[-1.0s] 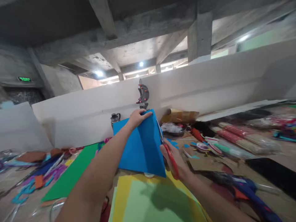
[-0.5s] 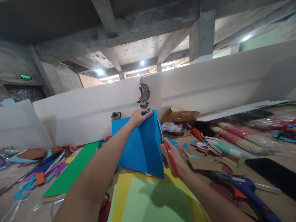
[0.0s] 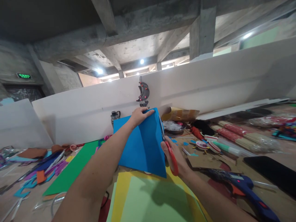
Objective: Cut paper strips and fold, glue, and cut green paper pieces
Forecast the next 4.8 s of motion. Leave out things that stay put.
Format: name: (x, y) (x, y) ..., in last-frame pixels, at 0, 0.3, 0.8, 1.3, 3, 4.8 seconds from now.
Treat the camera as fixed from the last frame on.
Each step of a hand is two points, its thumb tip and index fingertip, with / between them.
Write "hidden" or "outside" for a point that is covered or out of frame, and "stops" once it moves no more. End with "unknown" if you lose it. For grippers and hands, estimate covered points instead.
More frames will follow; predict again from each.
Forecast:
large blue paper sheet: (142, 144) (141, 144) (142, 146) (141, 146) (141, 149) (89, 156)
red and yellow handled scissors: (166, 147) (166, 146) (167, 146) (167, 146) (169, 146) (165, 155)
left hand: (155, 110)/(149, 116) (154, 110)/(149, 116) (157, 112)/(151, 117) (156, 112)/(150, 117) (159, 119)/(154, 121) (82, 138)/(75, 136)
right hand: (161, 142)/(158, 143) (159, 143)/(161, 147) (160, 142)/(161, 145) (159, 143)/(162, 146) (161, 138)/(163, 144) (156, 146)/(161, 151)

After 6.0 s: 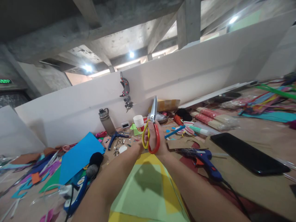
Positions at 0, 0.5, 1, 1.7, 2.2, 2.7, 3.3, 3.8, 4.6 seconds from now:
red and yellow handled scissors: (152, 128) (146, 134) (143, 138) (140, 143) (138, 150) (133, 153) stops
narrow blue paper strip: (175, 131) (131, 134) (131, 141) (129, 129) (110, 126) (107, 129) stops
right hand: (147, 123)/(147, 124) (136, 129)/(139, 134) unknown

